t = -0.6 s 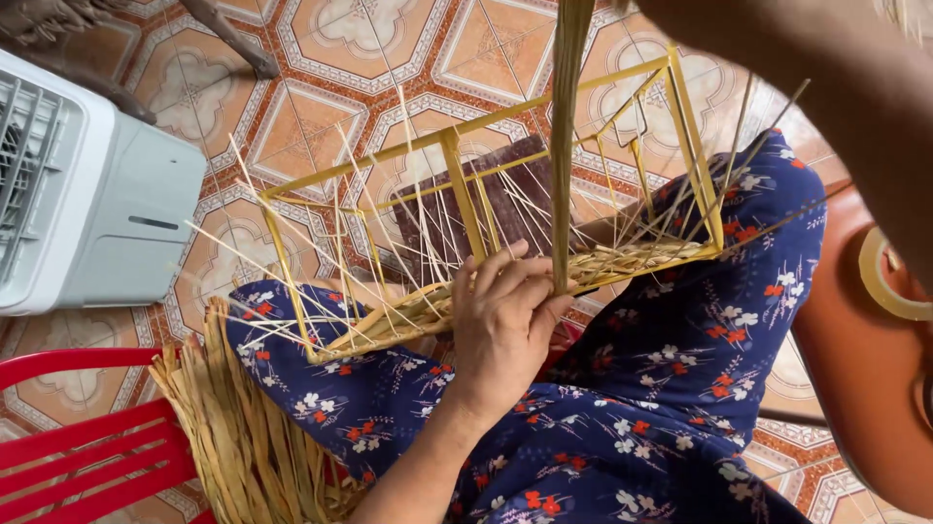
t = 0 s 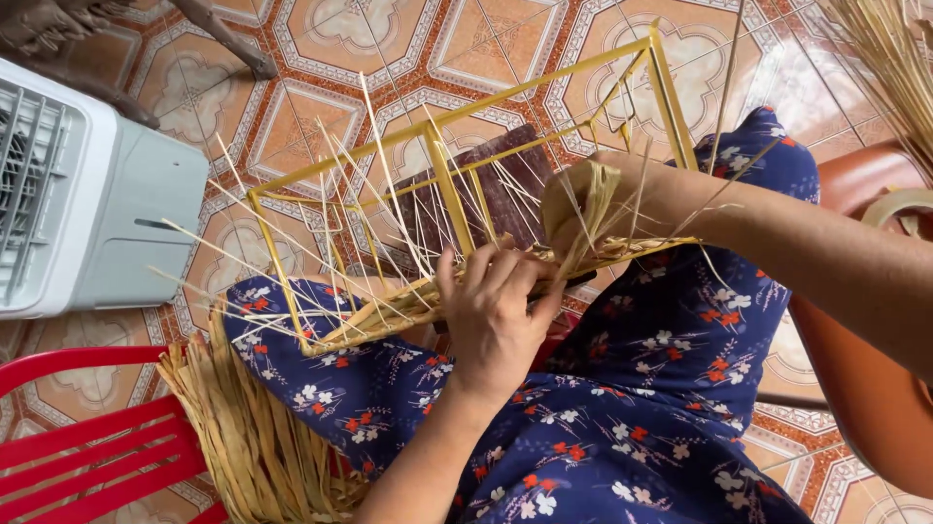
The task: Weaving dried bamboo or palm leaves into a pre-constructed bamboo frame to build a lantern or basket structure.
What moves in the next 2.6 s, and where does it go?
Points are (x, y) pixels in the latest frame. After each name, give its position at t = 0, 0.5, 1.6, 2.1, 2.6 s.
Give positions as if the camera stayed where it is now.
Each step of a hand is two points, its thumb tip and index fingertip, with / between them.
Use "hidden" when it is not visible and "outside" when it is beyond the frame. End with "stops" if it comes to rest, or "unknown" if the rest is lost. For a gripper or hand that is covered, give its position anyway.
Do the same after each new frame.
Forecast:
long dried leaf strip: (590, 204) (577, 213) (538, 202) (546, 212) (531, 216)
left hand: (560, 282)/(545, 275) (555, 293)/(544, 277) (558, 292)/(537, 270) (547, 271)/(540, 273) (543, 271)/(536, 269)
right hand: (564, 268)/(558, 251) (559, 281)/(570, 259) (553, 261)/(569, 259) (746, 339)/(697, 299) (574, 286)/(568, 290)

